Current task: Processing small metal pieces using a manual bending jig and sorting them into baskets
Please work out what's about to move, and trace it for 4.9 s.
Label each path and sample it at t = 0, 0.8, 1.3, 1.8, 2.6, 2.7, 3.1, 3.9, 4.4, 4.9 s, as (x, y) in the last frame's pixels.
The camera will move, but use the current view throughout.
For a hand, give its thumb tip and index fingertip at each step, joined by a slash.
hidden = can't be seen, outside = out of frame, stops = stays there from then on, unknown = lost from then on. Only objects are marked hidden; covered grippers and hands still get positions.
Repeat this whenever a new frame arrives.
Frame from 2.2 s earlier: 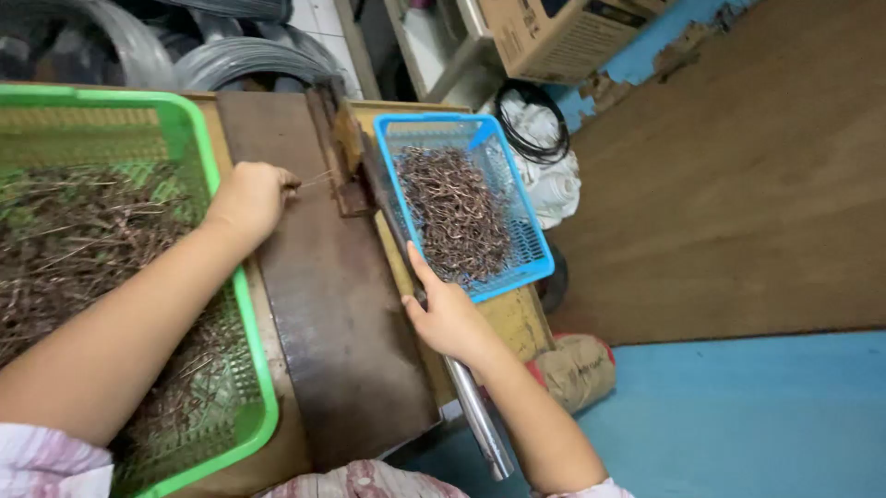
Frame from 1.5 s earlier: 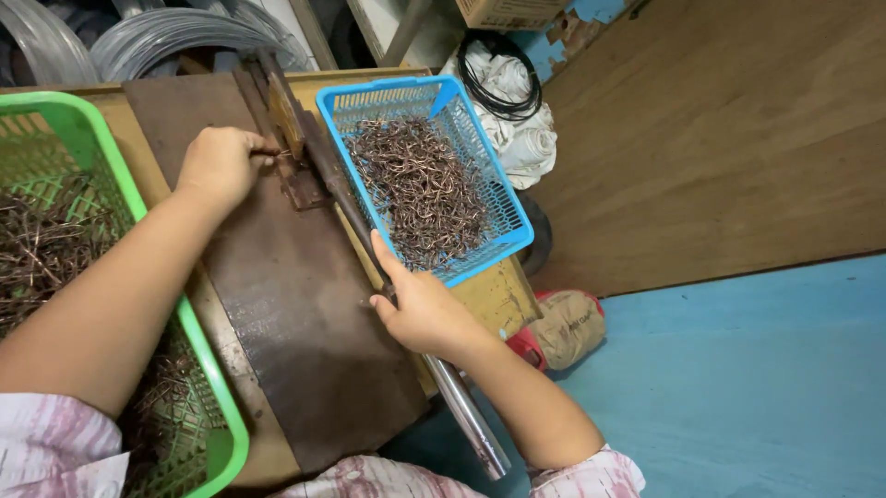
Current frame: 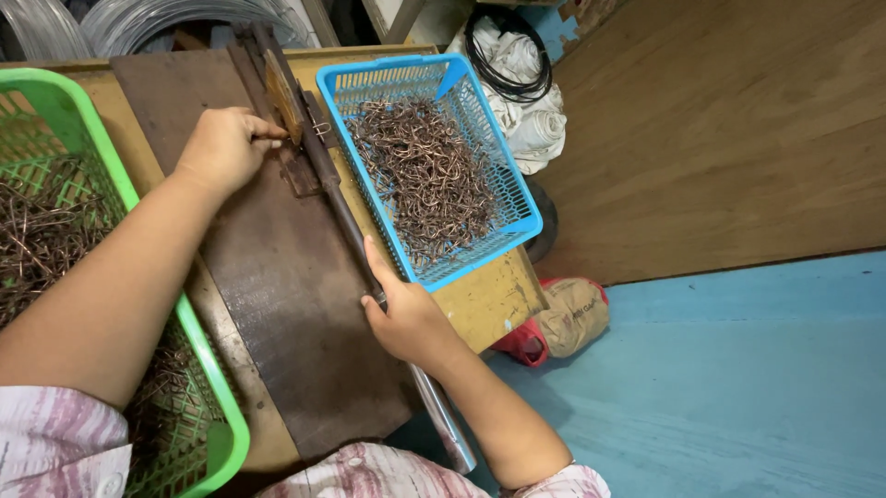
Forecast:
long steel lever of the bending jig: (365, 263) (372, 261) (370, 257) (374, 257) (372, 258) (373, 260) (375, 255) (369, 269) (384, 267) (397, 264)
small copper wire hook: (307, 133) (315, 135) hidden hidden hidden hidden hidden (295, 143) (287, 146) (314, 187)
left hand: (269, 142)/(280, 135) (424, 242)/(422, 199) (427, 245)/(424, 205) (423, 243)/(432, 203) (422, 243)/(432, 202) (421, 244)/(429, 202) (393, 227)/(390, 195) (275, 145)/(268, 139) (271, 150)/(268, 141) (297, 202)/(294, 196)
right hand: (368, 304)/(366, 237) (360, 298)/(382, 284) (366, 287)/(383, 284) (370, 286)/(384, 292) (371, 286)/(380, 286) (370, 286)/(380, 288) (368, 289)/(380, 269) (367, 305)/(369, 243) (378, 304)/(383, 224) (387, 296)/(387, 209)

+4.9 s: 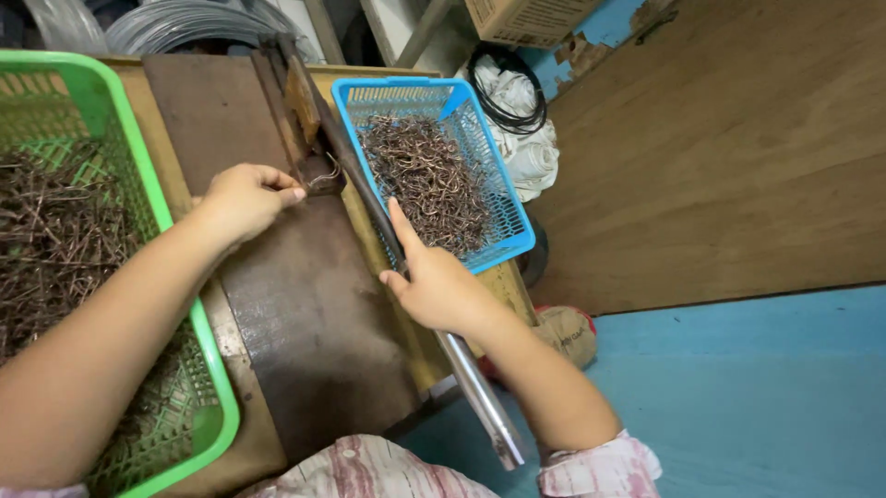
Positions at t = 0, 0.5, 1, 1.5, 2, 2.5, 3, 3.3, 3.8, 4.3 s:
long steel lever of the bending jig: (396, 252) (369, 260) (368, 256) (363, 256) (378, 271) (380, 236) stops
small copper wire hook: (321, 178) (339, 162) hidden hidden hidden hidden hidden hidden hidden hidden
left hand: (302, 195)/(299, 190) (324, 198)/(318, 185) (253, 227)/(249, 248) (250, 234)/(150, 110) (131, 279)/outside (184, 285)/(102, 220) (173, 280)/(124, 245) (147, 282)/(125, 241) (141, 268)/(120, 227) (118, 248)/(108, 203)
right hand: (385, 281)/(390, 200) (361, 302)/(375, 238) (359, 295)/(378, 237) (357, 298)/(374, 240) (366, 295)/(377, 238) (373, 275)/(383, 224) stops

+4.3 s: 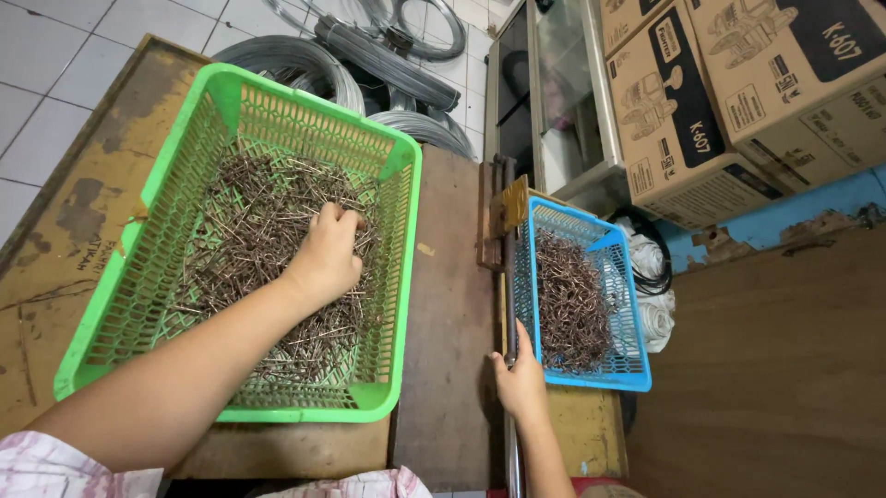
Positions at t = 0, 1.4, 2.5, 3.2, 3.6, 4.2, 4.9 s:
left hand: (348, 256)/(358, 226) (360, 321)/(361, 229) (362, 276)/(358, 272) (374, 260)/(372, 233) (365, 246)/(374, 193) (379, 257)/(373, 244) (346, 250)/(347, 202)

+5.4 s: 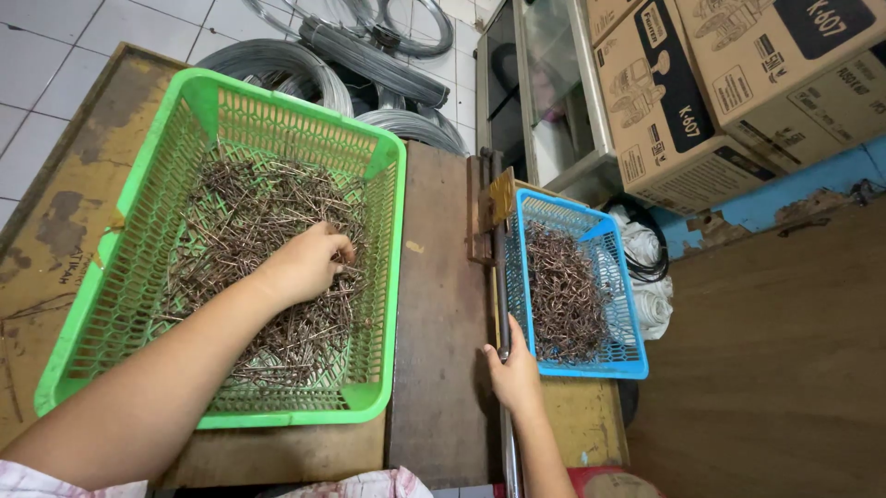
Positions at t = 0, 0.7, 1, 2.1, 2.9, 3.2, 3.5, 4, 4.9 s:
long steel lever of the bending jig: (503, 324) (501, 326) (501, 327) (500, 326) (499, 327) (499, 326) (503, 342) (533, 329) (532, 331)
small copper wire hook: hidden hidden hidden hidden (354, 223) (350, 235) (406, 231) (449, 221) (464, 223)
left hand: (338, 270)/(351, 266) (370, 276)/(360, 231) (336, 254)/(348, 227) (340, 216)/(349, 232) (346, 249)/(351, 235) (348, 266)/(346, 249) (378, 249)/(385, 240) (424, 219)/(425, 222) (452, 225)/(456, 220)
right hand: (488, 348)/(509, 315) (487, 349)/(507, 316) (488, 349)/(508, 316) (486, 350)/(506, 317) (484, 350)/(505, 316) (482, 353)/(506, 310) (490, 367)/(509, 314) (522, 351)/(538, 292) (518, 349)/(533, 298)

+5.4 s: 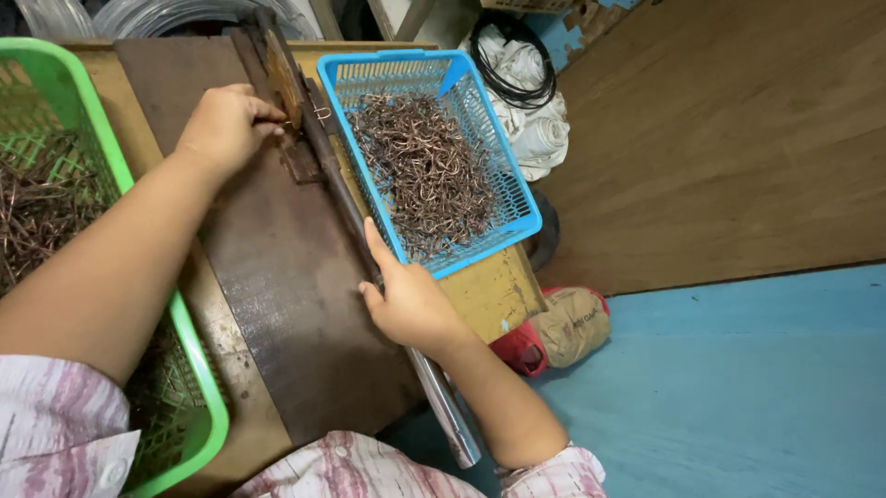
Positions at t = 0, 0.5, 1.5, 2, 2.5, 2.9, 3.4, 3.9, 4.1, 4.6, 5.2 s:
small copper wire hook: (307, 118) (306, 120) (305, 121) (304, 121) (310, 121) (307, 122) (298, 124) (288, 126) hidden hidden hidden
left hand: (280, 128)/(281, 112) (279, 130)/(280, 114) (276, 132)/(276, 115) (275, 130)/(280, 120) (282, 129)/(286, 119) (278, 130)/(283, 121) (349, 171)/(340, 134) (432, 233)/(431, 197) (428, 239)/(430, 198) (429, 243)/(440, 204) (429, 242)/(437, 201)
right hand: (365, 288)/(368, 218) (363, 289)/(364, 222) (363, 291)/(367, 225) (363, 290)/(367, 222) (366, 291)/(369, 223) (363, 289)/(367, 222) (357, 287)/(374, 255) (363, 287)/(380, 275) (361, 283)/(380, 283) (367, 282)/(372, 273) (365, 283)/(374, 273)

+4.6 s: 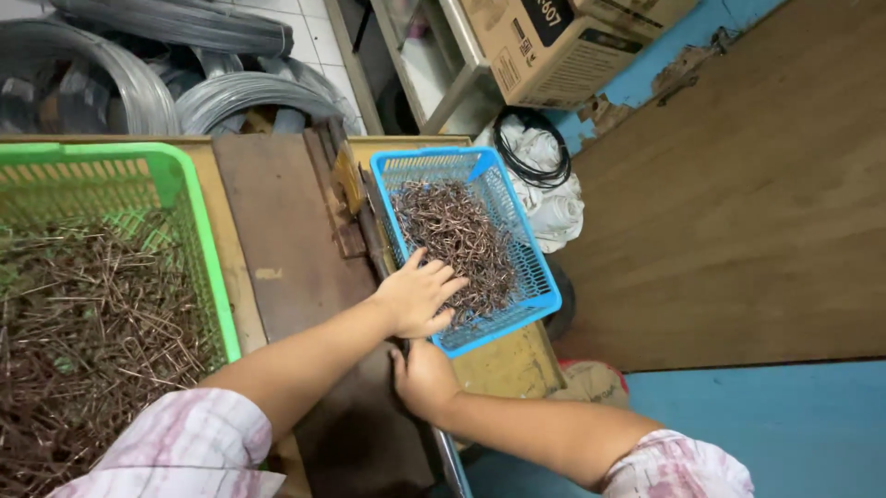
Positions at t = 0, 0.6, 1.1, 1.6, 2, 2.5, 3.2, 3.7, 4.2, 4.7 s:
long steel lever of the bending jig: (406, 325) (398, 319) (397, 325) (403, 326) (402, 326) (404, 322) (442, 336) (419, 325) (404, 324) (401, 323)
small copper wire hook: hidden hidden hidden hidden (341, 210) (342, 211) (352, 228) (353, 225) (381, 231) (348, 233)
left hand: (455, 316)/(465, 278) (455, 314)/(463, 276) (455, 317)/(459, 276) (385, 242)/(368, 228) (333, 210)/(329, 210) (333, 207)/(332, 206) (335, 231)/(335, 225) (332, 245)/(330, 236) (367, 255)/(364, 246) (345, 259)/(350, 246)
right hand: (394, 351)/(399, 342) (392, 352)/(401, 342) (394, 354)/(403, 342) (393, 354)/(409, 328) (399, 358)/(401, 300) (404, 358)/(407, 298) (424, 346)/(416, 275) (412, 359)/(415, 294) (401, 356)/(409, 301) (400, 357)/(405, 302)

